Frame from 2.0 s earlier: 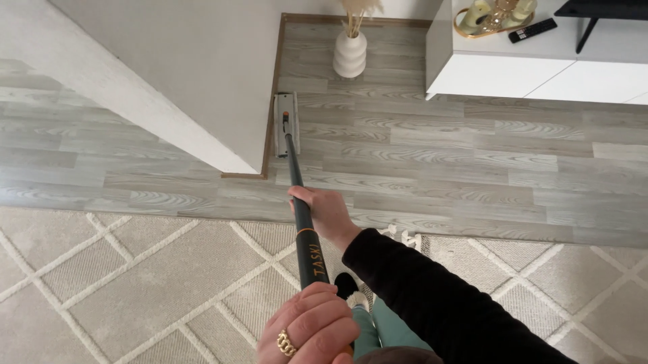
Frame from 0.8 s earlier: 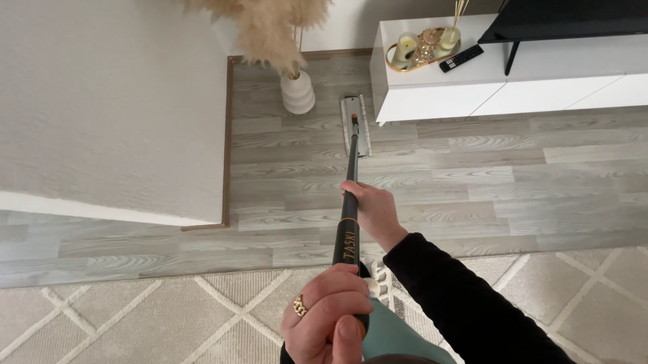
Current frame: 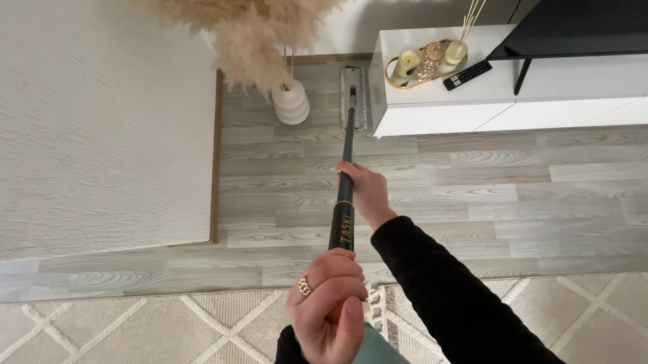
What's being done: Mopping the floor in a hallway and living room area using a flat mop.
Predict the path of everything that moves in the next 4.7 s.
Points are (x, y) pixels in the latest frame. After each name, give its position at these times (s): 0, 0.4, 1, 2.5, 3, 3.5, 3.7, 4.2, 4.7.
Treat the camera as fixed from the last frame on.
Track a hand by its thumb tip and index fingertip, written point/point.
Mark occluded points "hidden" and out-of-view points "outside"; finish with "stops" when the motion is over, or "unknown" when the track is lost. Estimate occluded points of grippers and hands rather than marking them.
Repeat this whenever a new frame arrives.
flat mop with dark gray handle: (347, 156) (328, 155) (339, 157) (282, 315) outside (152, 307) (140, 267) (118, 189) (124, 180)
left hand: (355, 296)/(367, 301) (358, 302)/(368, 304) (394, 296)/(396, 307) outside outside outside outside outside/(35, 355) (49, 314)/(68, 328)
right hand: (340, 175)/(338, 174) (324, 178)/(323, 177) (332, 180)/(330, 178) (291, 283)/(293, 280) (221, 327)/(224, 322) (195, 285)/(196, 283) (186, 259)/(187, 257) (170, 202)/(170, 200) (174, 198)/(171, 192)

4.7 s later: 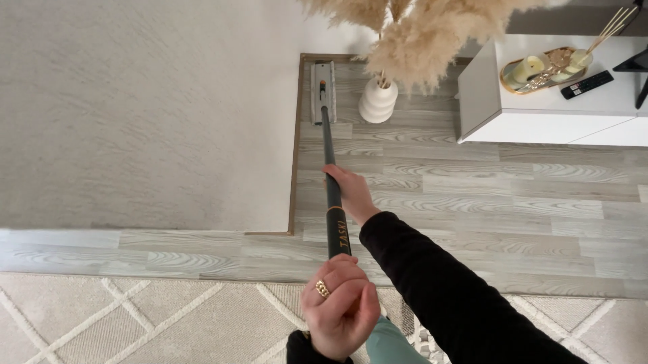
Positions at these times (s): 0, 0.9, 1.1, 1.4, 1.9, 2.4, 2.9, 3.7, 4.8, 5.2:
flat mop with dark gray handle: (330, 159) (316, 351) outside (316, 340) (320, 215) (326, 184) (324, 159) (330, 137) (323, 135) (323, 147)
left hand: (370, 280)/(370, 297) outside outside outside outside (358, 326)/(361, 330) (319, 283)/(333, 289) (307, 247)/(321, 237) (307, 246)/(323, 237) (319, 264)/(335, 253)
right hand: (325, 183)/(322, 177) (320, 326)/(314, 317) (318, 339)/(314, 334) (317, 309)/(314, 305) (315, 223)/(316, 216) (331, 180)/(323, 195) (321, 165)/(325, 172) (329, 144)/(328, 149) (322, 143)/(323, 150) (322, 155)/(324, 160)

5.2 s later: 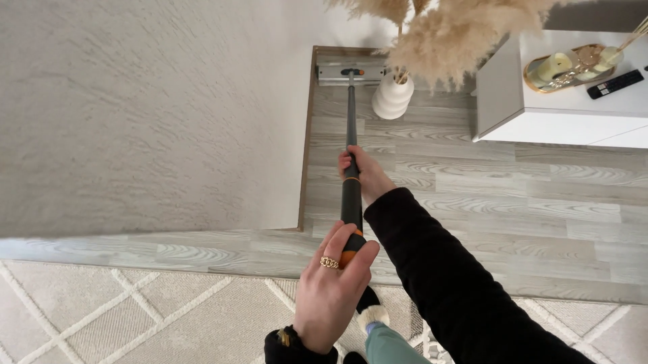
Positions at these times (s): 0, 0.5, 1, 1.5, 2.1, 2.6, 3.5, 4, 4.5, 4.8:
flat mop with dark gray handle: (351, 140) (364, 183) (380, 259) (426, 342) outside outside outside outside outside outside
left hand: (353, 261)/(372, 250) (401, 316)/(396, 310) outside outside outside outside outside unknown
right hand: (345, 147)/(346, 154) (354, 183)/(354, 188) (364, 238)/(365, 245) (392, 290)/(397, 296) (507, 313)/(511, 317) outside outside outside outside outside

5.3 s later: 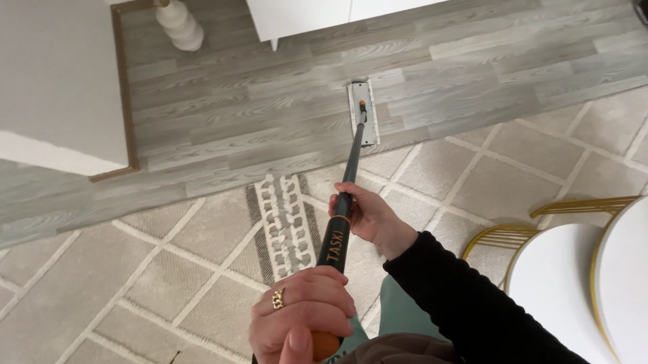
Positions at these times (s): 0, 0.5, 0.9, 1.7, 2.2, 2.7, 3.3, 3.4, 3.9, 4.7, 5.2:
flat mop with dark gray handle: (350, 175) (476, 107) (506, 95) (399, 108) (283, 123) (302, 103) (419, 37) (422, 36) (400, 61) (371, 84) (381, 80)
left hand: (300, 324)/(348, 332) (504, 167)/(523, 197) (527, 142)/(541, 176) (422, 180)/(433, 218) (329, 225)/(344, 244) (424, 156)/(412, 186) (589, 41)/(565, 85) (582, 48)/(566, 85) (511, 102)/(508, 124) (458, 141)/(448, 161) (473, 132)/(465, 150)
right hand: (335, 186)/(342, 190) (431, 135)/(438, 141) (464, 121)/(466, 127) (370, 143)/(376, 145) (281, 163)/(287, 163) (296, 148)/(302, 151) (384, 94)/(389, 95) (387, 94)/(392, 95) (375, 102)/(373, 104) (352, 113)/(351, 115) (362, 110)/(361, 110)

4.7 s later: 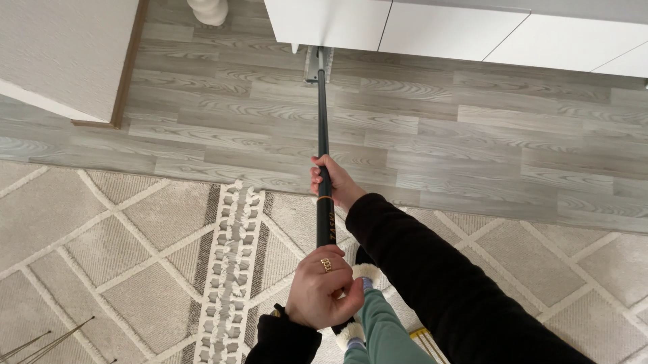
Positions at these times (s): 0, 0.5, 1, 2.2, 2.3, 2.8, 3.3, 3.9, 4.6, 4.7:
flat mop with dark gray handle: (324, 149) (338, 147) (373, 160) (524, 150) (536, 149) (597, 158) (632, 146) outside (641, 172) (625, 177)
left hand: (361, 277)/(336, 298) (383, 273)/(363, 292) (407, 289)/(391, 310) (586, 289)/(576, 297) (607, 291)/(601, 296) outside outside outside outside outside
right hand: (312, 162)/(314, 162) (329, 160)/(329, 159) (358, 165)/(359, 166) (476, 157)/(481, 163) (485, 157)/(490, 164) (531, 167)/(536, 170) (563, 156)/(570, 162) (587, 159)/(586, 167) (558, 172)/(559, 179) (546, 174)/(548, 181)

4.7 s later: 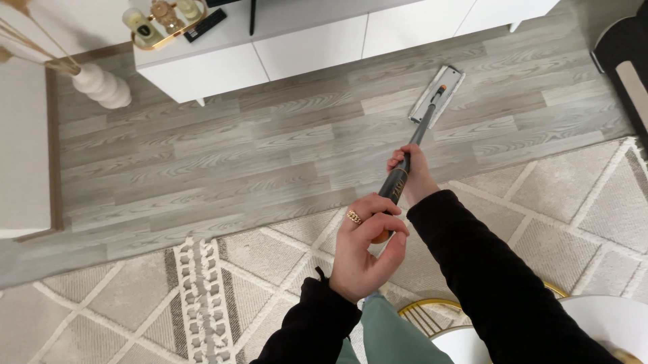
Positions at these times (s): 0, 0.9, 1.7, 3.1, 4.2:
flat mop with dark gray handle: (416, 140) (267, 212) (144, 273) (340, 209) (331, 230)
left hand: (401, 232)/(403, 235) outside outside outside/(383, 358) outside
right hand: (399, 147)/(403, 153) (281, 202)/(288, 207) (181, 258)/(187, 261) (338, 204)/(346, 207) (332, 227)/(337, 233)

